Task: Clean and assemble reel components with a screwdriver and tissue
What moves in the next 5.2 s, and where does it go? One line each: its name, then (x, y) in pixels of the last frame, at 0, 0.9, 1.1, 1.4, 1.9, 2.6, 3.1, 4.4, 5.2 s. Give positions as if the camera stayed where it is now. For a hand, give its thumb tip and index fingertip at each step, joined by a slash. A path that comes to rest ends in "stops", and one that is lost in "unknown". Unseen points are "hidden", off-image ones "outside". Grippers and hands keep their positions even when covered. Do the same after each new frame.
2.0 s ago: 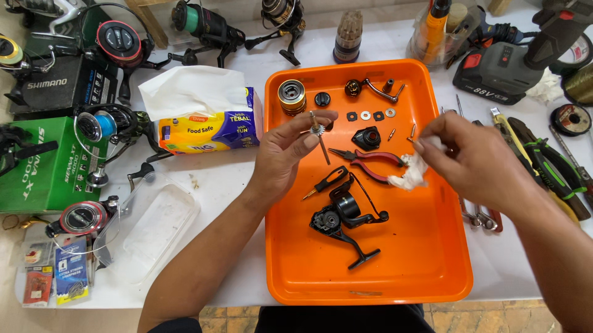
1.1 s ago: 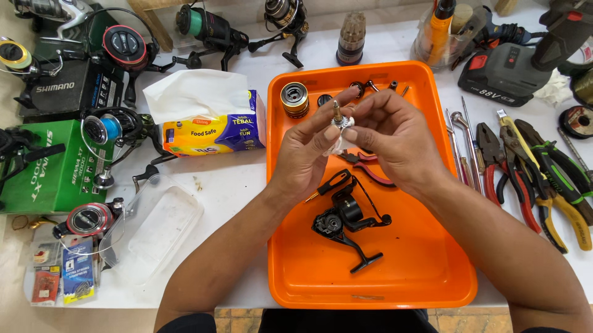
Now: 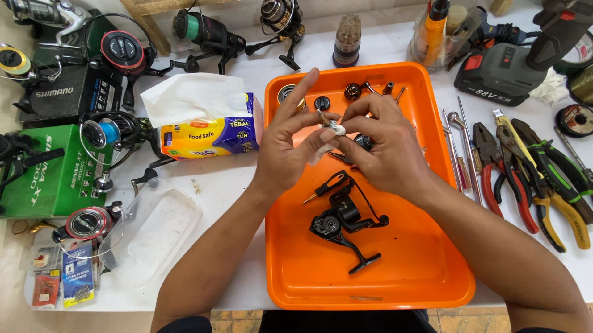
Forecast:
metal reel shaft with small gear: (331, 126) (327, 139) (313, 130) (311, 127) (332, 129) (313, 120) (331, 138) (325, 129) (327, 128)
crumpled white tissue strip: (329, 141) (321, 180) (322, 181) (315, 172) (325, 136) (318, 161) (328, 163) (321, 167) (322, 157)
left hand: (334, 131)/(337, 114) (327, 143)/(341, 127) (308, 129)/(325, 117) (307, 125)/(317, 115) (338, 141)/(338, 121) (312, 121)/(316, 110) (330, 147)/(336, 126) (322, 131)/(332, 117) (330, 139)/(332, 122)
right hand: (334, 136)/(335, 132) (331, 157)/(323, 155) (329, 164)/(321, 163) (323, 165)/(322, 165) (333, 138)/(334, 131) (325, 154)/(325, 152) (334, 147)/(328, 148) (326, 157)/(326, 161) (326, 149)/(329, 150)

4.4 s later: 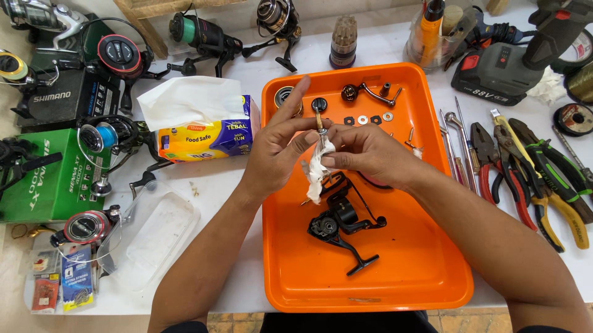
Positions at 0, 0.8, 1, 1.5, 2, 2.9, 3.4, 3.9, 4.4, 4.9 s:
metal reel shaft with small gear: (322, 131) (323, 130) (298, 122) (305, 128) (310, 138) (316, 147) (323, 149) (318, 153) (319, 151) (324, 147)
crumpled white tissue strip: (318, 169) (319, 159) (315, 173) (337, 112) (325, 122) (323, 135) (330, 165) (323, 155) (325, 156) (341, 169)
left hand: (318, 134)/(328, 120) (326, 141)/(328, 124) (292, 114)/(296, 98) (320, 145)/(309, 120) (320, 143)/(313, 132) (321, 152)/(319, 138) (322, 148)/(319, 139) (322, 162)/(321, 149) (321, 154)/(314, 140) (326, 150)/(318, 137)
right hand: (322, 159)/(323, 163) (323, 151)/(326, 152) (321, 166)/(322, 165) (340, 116)/(341, 118) (338, 136)/(323, 118) (327, 146)/(326, 140) (331, 147)/(331, 148) (328, 152)/(333, 151) (328, 152)/(329, 149) (331, 145)/(336, 146)

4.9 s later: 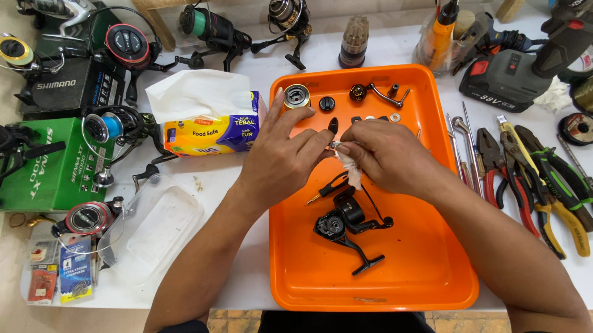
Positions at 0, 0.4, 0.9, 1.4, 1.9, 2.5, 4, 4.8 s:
crumpled white tissue strip: (349, 168) (373, 120) (343, 127) (348, 153) (376, 162) (371, 171) (376, 186) (345, 148)
left hand: (334, 149)/(327, 135) (327, 144)/(326, 128) (337, 146)/(331, 134) (340, 149)/(334, 136) (331, 149)/(337, 137) (337, 160)/(343, 147) (334, 156)/(332, 140) (344, 159)/(341, 150)
right hand: (340, 144)/(344, 145) (388, 103)/(382, 109) (346, 139)/(344, 124) (349, 144)/(350, 142) (373, 151)/(370, 156) (380, 171)/(376, 159) (371, 175)/(366, 170) (355, 158)/(354, 150)

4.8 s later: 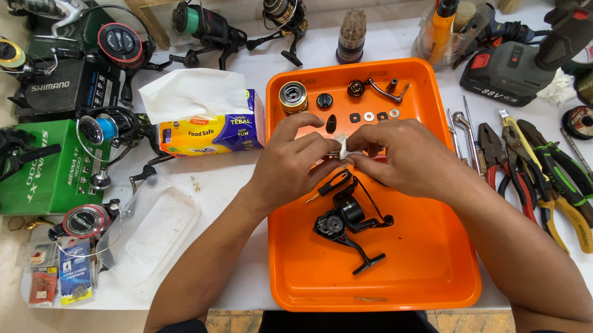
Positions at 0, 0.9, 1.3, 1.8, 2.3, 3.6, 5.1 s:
metal reel shaft with small gear: (334, 154) (331, 151) (336, 147) (331, 146) (322, 138) (318, 157) (318, 162)
crumpled white tissue strip: (343, 147) (336, 145) (346, 136) (397, 190) (396, 188) (385, 208) (385, 208)
small black and orange screwdriver: (329, 185) (329, 185) (329, 185) (329, 185) (329, 185) (325, 189) (364, 162)
left hand: (342, 158)/(338, 149) (337, 158)/(333, 145) (340, 153)/(336, 139) (331, 151)/(340, 137) (324, 145)/(328, 131) (319, 164)/(318, 147) (322, 167)/(321, 155)
right hand: (353, 157)/(352, 149) (340, 153)/(346, 150) (354, 138)/(350, 135) (391, 195)/(405, 190) (410, 179)/(400, 180) (340, 178)/(343, 168) (364, 168)/(359, 157)

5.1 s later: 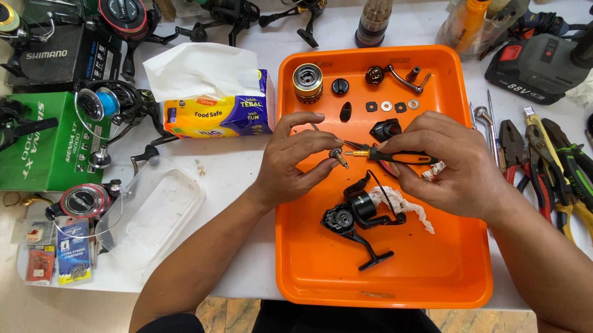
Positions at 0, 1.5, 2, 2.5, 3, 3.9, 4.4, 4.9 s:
small black and orange screwdriver: (394, 156) (376, 152) (379, 151) stops
right hand: (386, 162)/(382, 150) (374, 159)/(365, 140) (377, 156)/(368, 140) (378, 154)/(370, 141) (381, 153)/(371, 141) (376, 154)/(364, 142) (380, 150)/(371, 141) (377, 157)/(366, 144)

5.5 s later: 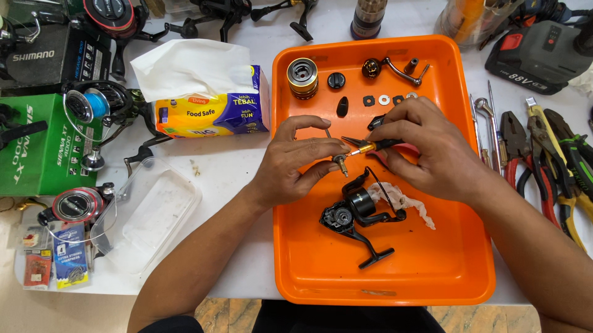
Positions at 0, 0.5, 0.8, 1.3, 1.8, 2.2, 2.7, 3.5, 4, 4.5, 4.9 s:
metal reel shaft with small gear: (337, 157) (339, 159) (340, 162) (342, 165) (341, 161) (341, 167) (336, 162) (329, 148) stops
small black and orange screwdriver: (380, 145) (378, 148) (377, 150) (378, 153) (376, 149) (375, 150) (378, 141) (374, 152) (370, 156) (365, 156) (364, 154)
left hand: (338, 160)/(344, 148) (340, 163)/(346, 151) (341, 165)/(347, 155) (343, 172)/(348, 160) (342, 166)/(342, 164) (345, 177)/(338, 168) (342, 172)/(338, 159) (335, 156)/(327, 142) (335, 156)/(327, 142) (338, 154)/(328, 142) (338, 152)/(328, 143)
right hand: (380, 150)/(369, 138) (376, 154)/(363, 143) (377, 157)/(362, 146) (372, 163)/(359, 152) (368, 161)/(360, 146) (365, 164)/(358, 149) (365, 154)/(361, 136) (364, 154)/(362, 141) (363, 154)/(360, 144) (364, 151)/(363, 150) (368, 148)/(365, 151)

